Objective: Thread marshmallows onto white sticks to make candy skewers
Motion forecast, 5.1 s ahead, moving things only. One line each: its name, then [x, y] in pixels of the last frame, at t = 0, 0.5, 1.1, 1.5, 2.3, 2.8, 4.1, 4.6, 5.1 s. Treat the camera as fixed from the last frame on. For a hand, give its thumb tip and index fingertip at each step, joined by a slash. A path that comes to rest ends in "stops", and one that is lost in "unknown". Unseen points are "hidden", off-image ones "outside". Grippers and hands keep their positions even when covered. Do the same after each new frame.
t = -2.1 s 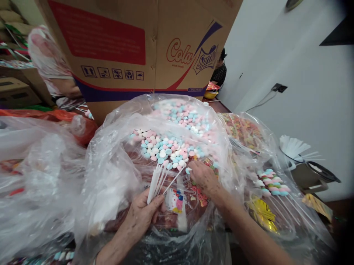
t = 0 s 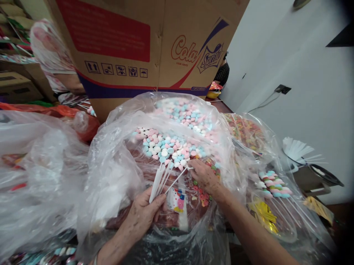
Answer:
bundle of white sticks: [159, 182] [162, 182] [167, 183] [166, 183] [163, 182] [159, 181] [166, 183] stops
blue and white marshmallow: [190, 169] [192, 166] [190, 164] [188, 165] [175, 173] [169, 180] [174, 182] stops
blue and white marshmallow: hidden hidden hidden hidden hidden hidden [185, 163] [188, 162] [191, 170]
left hand: [166, 194]/[165, 207] [168, 196]/[165, 209] [166, 195]/[166, 205] [164, 194]/[166, 203] [163, 194]/[162, 203] [163, 192]/[161, 207] [164, 193]/[168, 197] [164, 193]/[165, 201] [164, 193]/[163, 204]
right hand: [192, 169]/[187, 170] [192, 167]/[190, 168] [191, 162]/[192, 160] [188, 164]/[188, 161] [177, 178]/[171, 170] [196, 163]/[193, 162] [186, 164]/[185, 158] [190, 162]/[188, 156] [198, 170]/[192, 163]

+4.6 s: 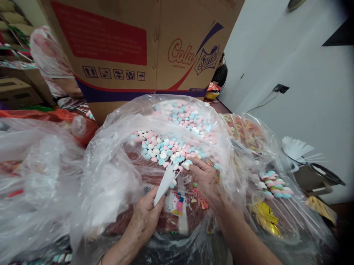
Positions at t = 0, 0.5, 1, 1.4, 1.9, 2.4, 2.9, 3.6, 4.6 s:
bundle of white sticks: [164, 185] [164, 184] [164, 184] [164, 184] [164, 184] [170, 189] [173, 190] [172, 191] [166, 188]
blue and white marshmallow: [188, 164] [191, 172] stops
red gummy candy: hidden hidden hidden hidden [195, 184] [198, 176] [193, 175] [191, 176] [178, 182]
left hand: [163, 195]/[165, 204] [164, 196]/[163, 207] [163, 196]/[162, 209] [163, 196]/[162, 208] [163, 197]/[161, 209] [167, 200]/[168, 208] [168, 201]/[172, 209] [168, 201]/[173, 205] [166, 198]/[166, 207]
right hand: [190, 164]/[187, 158] [198, 171]/[192, 164] [200, 179]/[197, 182] [200, 183]/[196, 187] [197, 189]/[193, 189] [199, 177]/[199, 174] [193, 177]/[192, 174] [193, 182]/[189, 178] [192, 173]/[188, 173]

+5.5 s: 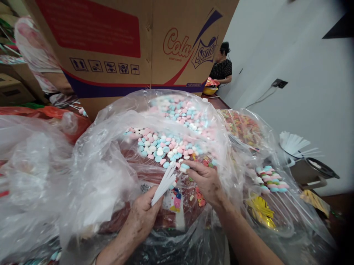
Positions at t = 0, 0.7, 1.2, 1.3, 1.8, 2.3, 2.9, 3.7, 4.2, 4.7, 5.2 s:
bundle of white sticks: [164, 184] [161, 186] [154, 180] [154, 180] [155, 181] [156, 180] [168, 187] stops
white skewer stick: [175, 179] [170, 177] [166, 176] [166, 175] [167, 177] [168, 177] hidden hidden hidden hidden hidden
blue and white marshmallow: [173, 185] [168, 187] [162, 183] [162, 183] [163, 183] [164, 183] hidden hidden hidden hidden hidden
blue and white marshmallow: [184, 168] [175, 170] [168, 172] [169, 172] [170, 173] [171, 172] [181, 180] stops
green gummy candy: hidden hidden [191, 179] [191, 179] [190, 180] [188, 181] [189, 172] [185, 174] stops
left hand: [162, 196]/[165, 199] [160, 196]/[162, 203] [158, 192]/[157, 203] [158, 192]/[158, 199] [159, 193]/[159, 202] [160, 194]/[159, 204] [164, 197]/[169, 202] [163, 198]/[167, 205] [164, 198]/[164, 206] [163, 198]/[162, 209] [163, 198]/[166, 205]
right hand: [186, 170]/[182, 163] [176, 183]/[167, 170] [191, 161]/[188, 166] [192, 166]/[191, 172] [194, 178]/[192, 181] [190, 183]/[186, 184] [190, 173]/[189, 169] [188, 178]/[183, 175] [190, 174]/[189, 171] [191, 171]/[192, 170] [188, 172]/[188, 172]

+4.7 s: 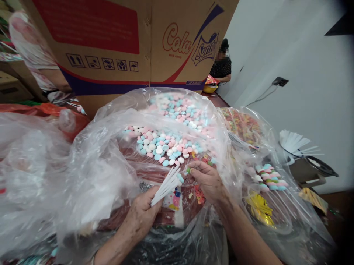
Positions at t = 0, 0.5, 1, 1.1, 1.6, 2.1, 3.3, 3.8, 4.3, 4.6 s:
bundle of white sticks: [166, 185] [166, 186] [167, 187] [167, 187] [166, 186] [166, 186] [160, 186] [156, 182] [152, 177] [154, 179]
white skewer stick: hidden hidden hidden hidden hidden hidden [171, 188] [167, 182] [163, 176] [165, 177]
blue and white marshmallow: hidden hidden hidden hidden hidden hidden [166, 191] [163, 187] [160, 182] [161, 183]
blue and white marshmallow: [180, 178] [180, 178] [181, 180] [181, 181] [182, 180] [181, 180] [174, 185] [170, 179] [166, 174] [167, 174]
red gummy candy: hidden hidden hidden hidden hidden hidden [170, 188] [166, 183] [163, 178] [165, 179]
green gummy candy: [188, 170] [186, 172] [187, 174] [187, 176] [191, 172] [189, 175] [179, 181] [174, 175] [170, 168] [172, 169]
left hand: [162, 196]/[161, 206] [162, 196]/[165, 203] [163, 196]/[167, 203] [164, 196]/[167, 204] [163, 196]/[165, 205] [163, 196]/[164, 204] [161, 195]/[160, 206] unknown
right hand: [190, 170]/[191, 168] [187, 170]/[187, 171] [190, 176]/[184, 174] [190, 176]/[185, 174] [191, 173]/[190, 171] [191, 176]/[187, 173] [183, 181]/[179, 176] [180, 165]/[178, 166] [182, 160]/[179, 160] [183, 160]/[180, 158]

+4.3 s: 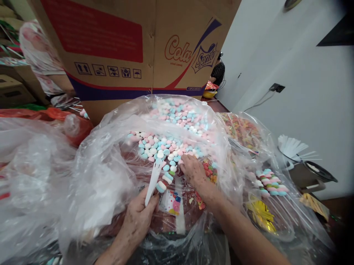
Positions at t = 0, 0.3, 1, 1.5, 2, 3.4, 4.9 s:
bundle of white sticks: [153, 182] [156, 184] [160, 185] [162, 186] [161, 186] [163, 188] [157, 184]
white skewer stick: [165, 181] [167, 182] [170, 183] [172, 181] [173, 180] [175, 182] [171, 180]
green gummy candy: [171, 173] [173, 174] [175, 175] [175, 175] [176, 175] [179, 178] [178, 175]
pink and white marshmallow: hidden [183, 162] [182, 167] [180, 167] [179, 169] stops
left hand: [159, 194]/[155, 211] [159, 195]/[157, 211] [159, 195]/[163, 200] [160, 195]/[164, 198] [160, 197]/[161, 205] [161, 197]/[167, 195] [163, 196]/[159, 208]
right hand: [183, 164]/[180, 164] [184, 164]/[181, 162] [182, 167]/[182, 164] [182, 169]/[177, 162] [186, 165]/[184, 160] [186, 168]/[182, 164] [176, 180]/[176, 163]

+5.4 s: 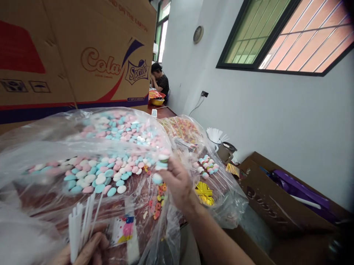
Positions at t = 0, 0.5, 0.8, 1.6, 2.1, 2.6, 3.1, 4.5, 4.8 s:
bundle of white sticks: [87, 222] [82, 224] [80, 224] [87, 219] [88, 220] [89, 221] [97, 219] [99, 219] [94, 219]
white skewer stick: [160, 170] [206, 168] [204, 177] stops
blue and white marshmallow: [158, 179] [206, 175] hidden hidden hidden hidden hidden hidden hidden
blue and white marshmallow: hidden hidden hidden [129, 186] [137, 181] [137, 181] [136, 179] [113, 196] [98, 222]
white skewer stick: hidden hidden [100, 211] [107, 206] [108, 207] [109, 208] [113, 207] [107, 213] [108, 204]
right hand: [159, 170]/[153, 159] [208, 162]/[207, 161] [178, 163]/[173, 159] [133, 190]/[126, 190] [146, 178]/[143, 176] [139, 181]/[135, 183] [135, 181]/[133, 179] [118, 196]/[107, 192] [104, 224]/[84, 224]

